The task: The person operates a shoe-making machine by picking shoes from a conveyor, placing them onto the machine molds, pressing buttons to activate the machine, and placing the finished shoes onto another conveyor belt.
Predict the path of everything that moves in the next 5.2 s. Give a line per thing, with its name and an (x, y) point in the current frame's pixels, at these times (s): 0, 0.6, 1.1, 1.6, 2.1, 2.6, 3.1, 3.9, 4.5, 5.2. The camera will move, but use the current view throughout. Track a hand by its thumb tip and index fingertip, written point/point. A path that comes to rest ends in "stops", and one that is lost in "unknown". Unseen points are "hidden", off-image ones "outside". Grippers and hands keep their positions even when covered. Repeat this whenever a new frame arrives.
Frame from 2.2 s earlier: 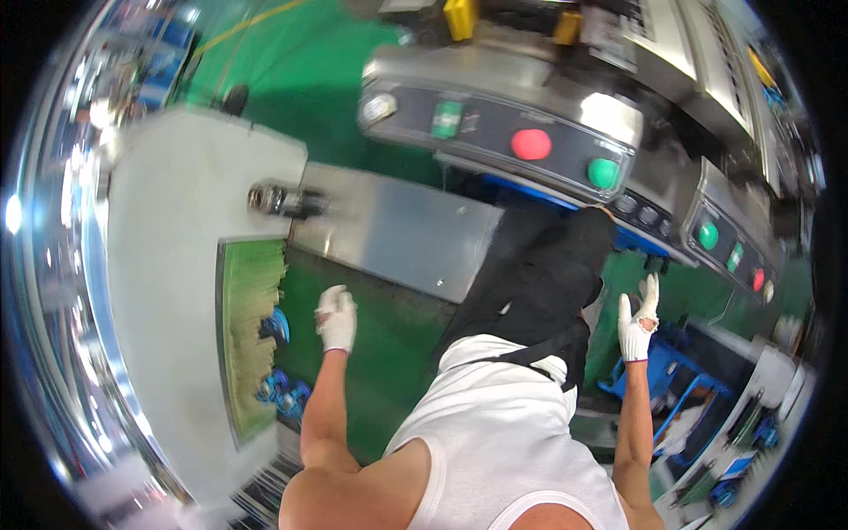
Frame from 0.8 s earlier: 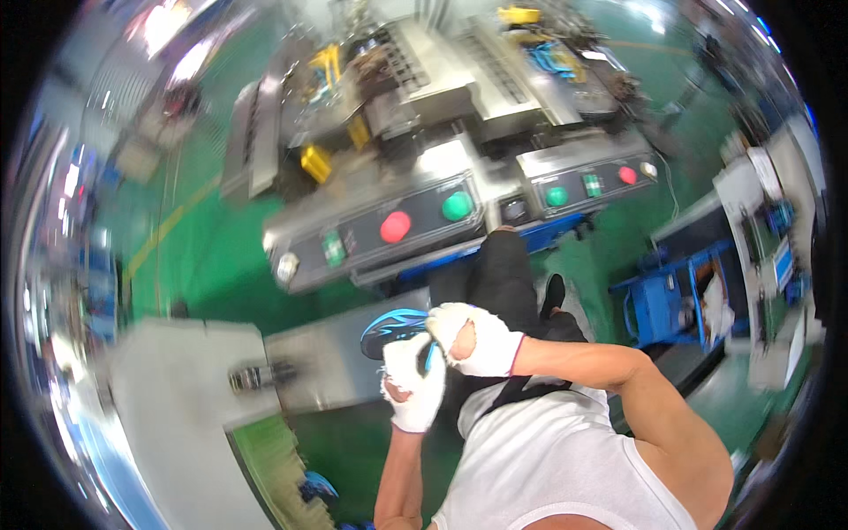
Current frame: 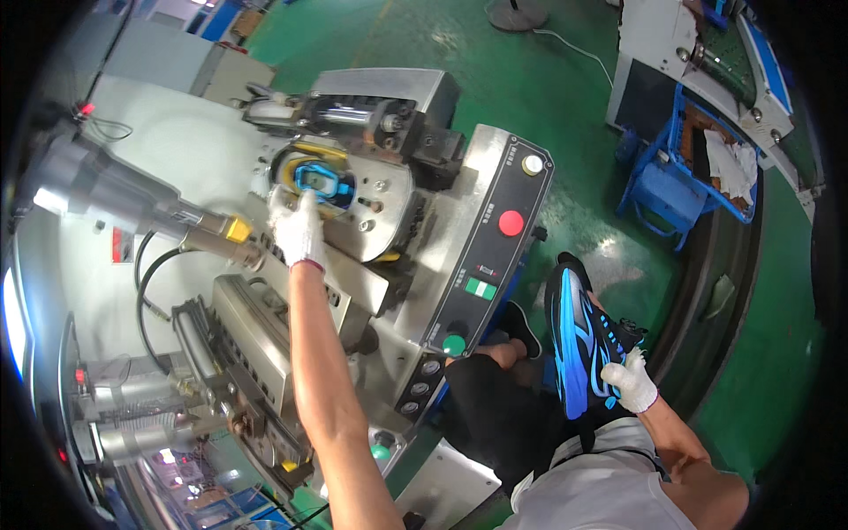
blue and black sneaker: (586, 342) (565, 289) (292, 168) (299, 195) (253, 180) stops
blue and black sneaker: (322, 182) (281, 193) (488, 434) (487, 427) (487, 428) (719, 312) (734, 25) hidden hidden hidden
left hand: (296, 197)/(269, 192) (238, 216)/(229, 207) (484, 454)/(484, 443) (498, 449)/(494, 438) (484, 436)/(483, 423) (698, 387)/(721, 367) (593, 406)/(597, 390) outside outside (480, 521)/(471, 524)
right hand: (602, 382)/(604, 365) (586, 329)/(590, 300) (289, 180)/(318, 150) (315, 217)/(317, 176) (434, 357)/(413, 316) (657, 362)/(715, 302) (713, 25)/(733, 48) (554, 310)/(529, 282) (535, 289)/(506, 262) (495, 512)/(460, 507)

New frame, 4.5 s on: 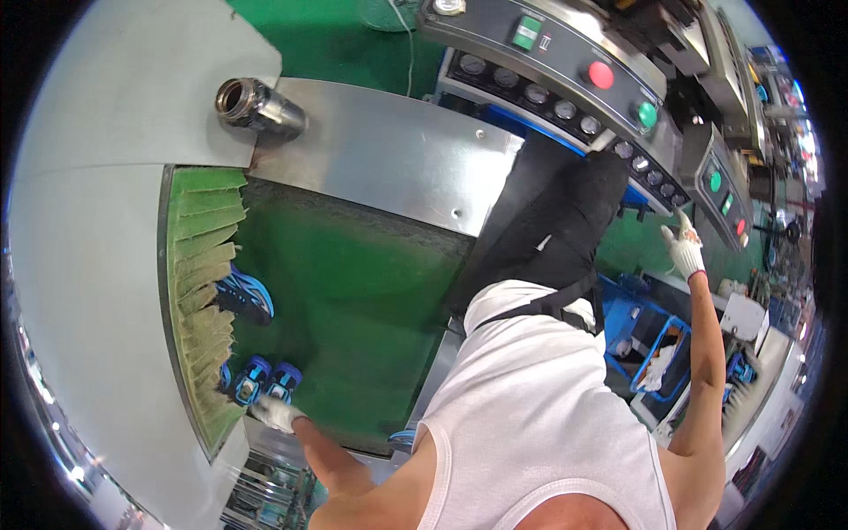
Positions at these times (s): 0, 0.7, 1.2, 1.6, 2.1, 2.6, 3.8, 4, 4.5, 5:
blue and black sneaker: (281, 386) (450, 223) (635, 226) (656, 233) (678, 185) outside (754, 63) (754, 63) hidden hidden
blue and black sneaker: hidden hidden hidden outside outside (372, 136) (475, 183) (679, 248) (744, 386) (750, 366)
left hand: (256, 400)/(254, 408) (423, 233)/(421, 222) outside outside outside (368, 181)/(345, 157) (434, 162)/(431, 133) (625, 219)/(639, 190) (676, 359)/(704, 362) (591, 218)/(599, 204)
right hand: (666, 231)/(679, 210) (499, 253)/(500, 196) (639, 265)/(629, 235) (637, 279)/(626, 252) (661, 223)/(659, 192) outside (555, 180)/(606, 130) (580, 264)/(638, 227) (729, 352)/(724, 375) (735, 341)/(726, 366)

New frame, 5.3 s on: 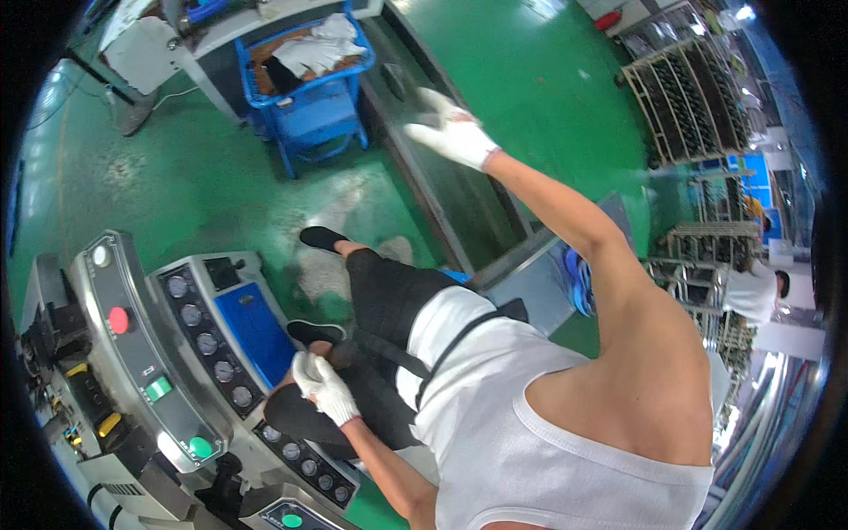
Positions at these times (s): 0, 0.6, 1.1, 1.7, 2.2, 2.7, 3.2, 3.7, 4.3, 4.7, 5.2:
blue and black sneaker: (578, 281) (572, 270) (556, 268) (555, 261) outside outside hidden hidden hidden hidden outside
blue and black sneaker: hidden hidden hidden hidden hidden hidden (585, 429) (585, 429) (561, 420) (461, 507) (255, 470)
left hand: (315, 360)/(298, 356) (309, 354)/(290, 349) (313, 357)/(294, 352) (315, 354)/(299, 348) (325, 354)/(306, 350) (339, 350)/(323, 348) (368, 448)/(360, 451) (621, 359)/(636, 341) (568, 389)/(570, 384) (468, 461)/(466, 469) (190, 504)/(168, 516)
right hand: (407, 131)/(424, 91) (571, 277)/(585, 253) (558, 268)/(558, 259) (547, 266)/(548, 262) (389, 5)/(406, 11) outside (284, 326)/(256, 316) (266, 402)/(248, 413) (264, 367)/(247, 377) (429, 470)/(406, 492) (305, 403)/(276, 367)

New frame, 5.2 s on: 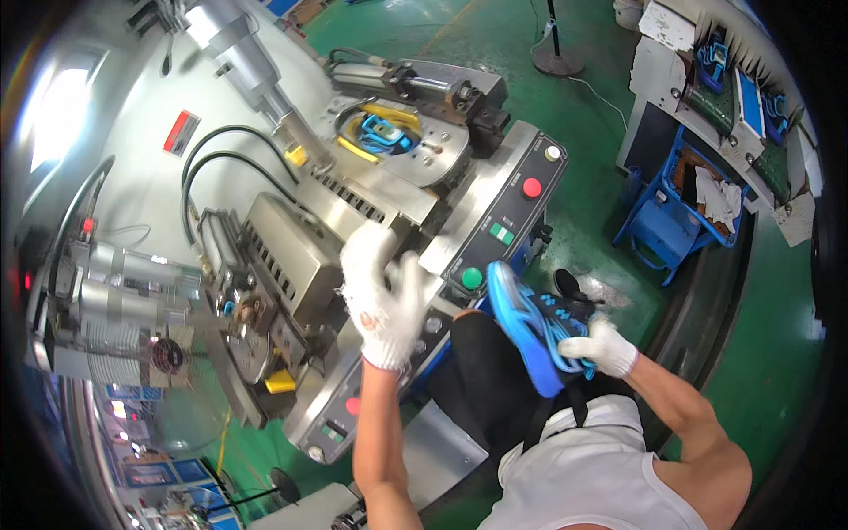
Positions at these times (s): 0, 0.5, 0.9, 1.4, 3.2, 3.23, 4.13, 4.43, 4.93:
blue and black sneaker: (383, 134) (376, 138) (379, 119) (483, 380) (778, 206) (780, 191) hidden hidden hidden
blue and black sneaker: (541, 329) (586, 262) (577, 250) (385, 112) (347, 108) stops
blue and black sneaker: outside outside outside outside outside outside outside outside (476, 526)
left hand: (412, 260)/(388, 232) (361, 122)/(356, 114) (331, 124)/(322, 111) (484, 414)/(495, 396) (724, 370)/(758, 344) (711, 370)/(741, 344) (418, 516)/(415, 517) outside (472, 529)/outside
right hand: (557, 349)/(551, 315) (592, 318)/(592, 308) (585, 301)/(589, 280) (390, 114)/(418, 107) (770, 208)/(781, 206) (773, 194)/(782, 194) (611, 286)/(612, 262) (582, 278)/(577, 254) (462, 381)/(440, 357)

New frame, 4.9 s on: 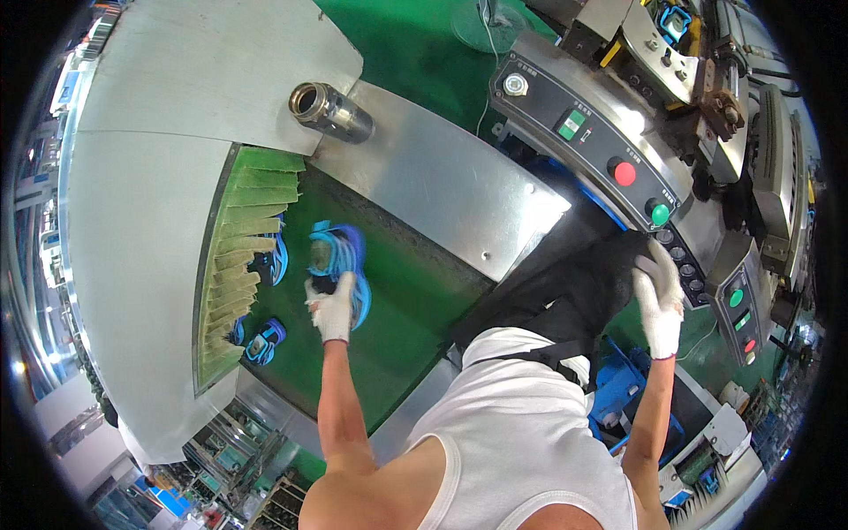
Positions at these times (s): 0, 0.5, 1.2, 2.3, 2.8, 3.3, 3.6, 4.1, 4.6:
blue and black sneaker: (673, 23) (673, 23) (639, 10) (423, 176) (428, 172) (423, 175) (546, 240) (701, 491) (698, 483)
blue and black sneaker: (339, 272) (613, 256) (650, 315) (674, 30) (668, 22) (787, 114) stops
left hand: (344, 279)/(315, 290) (597, 249)/(620, 196) (656, 11)/outside (411, 216)/(394, 185) (417, 212)/(400, 175) (402, 178)/(397, 168) (526, 227)/(526, 199) (655, 455)/(688, 453) (580, 334)/(596, 310)
right hand: (637, 280)/(653, 247) (595, 284)/(617, 228) (655, 356)/(641, 313) (673, 14)/(682, 20) (658, 13)/(669, 26) (611, 191)/(634, 163) (566, 294)/(626, 253) (688, 447)/(682, 480) (703, 457)/(683, 467)

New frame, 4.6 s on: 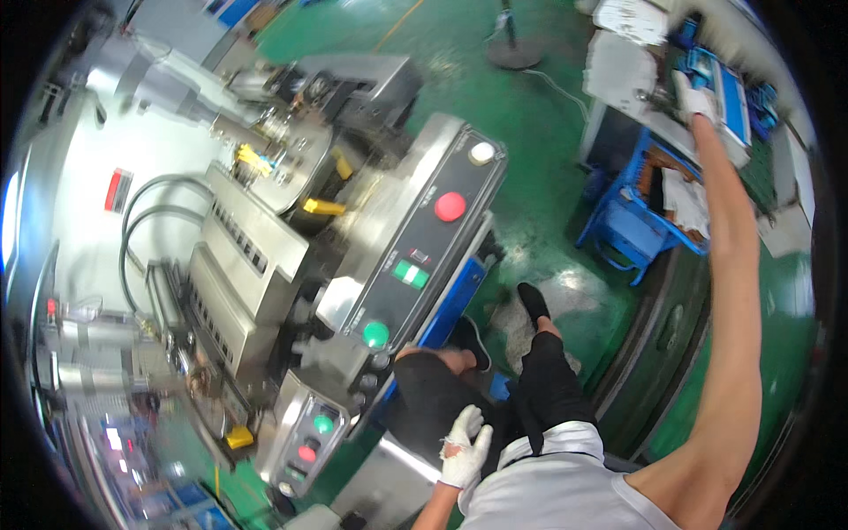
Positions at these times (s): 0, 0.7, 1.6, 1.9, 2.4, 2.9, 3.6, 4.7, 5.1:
blue and black sneaker: (698, 73) hidden hidden hidden (681, 62) stops
blue and black sneaker: (255, 156) (255, 156) (255, 156) (255, 156) (255, 156) (255, 156) (299, 171) (421, 416) (420, 423)
blue and black sneaker: hidden outside outside outside (365, 494) (507, 362) (511, 333) (305, 156) (291, 185)
left hand: (487, 430)/(470, 408) outside outside outside (399, 475)/(390, 471) (289, 211)/(271, 201) (253, 165)/(245, 164) (439, 444)/(423, 423) (437, 437)/(422, 419)
right hand: (663, 75)/(685, 95) (522, 323)/(509, 294) (444, 359)/(422, 344) (420, 449)/(392, 436) (413, 485)/(394, 462) (521, 386)/(527, 351) (524, 368)/(537, 334) (303, 176)/(317, 155) (309, 220)/(295, 178)

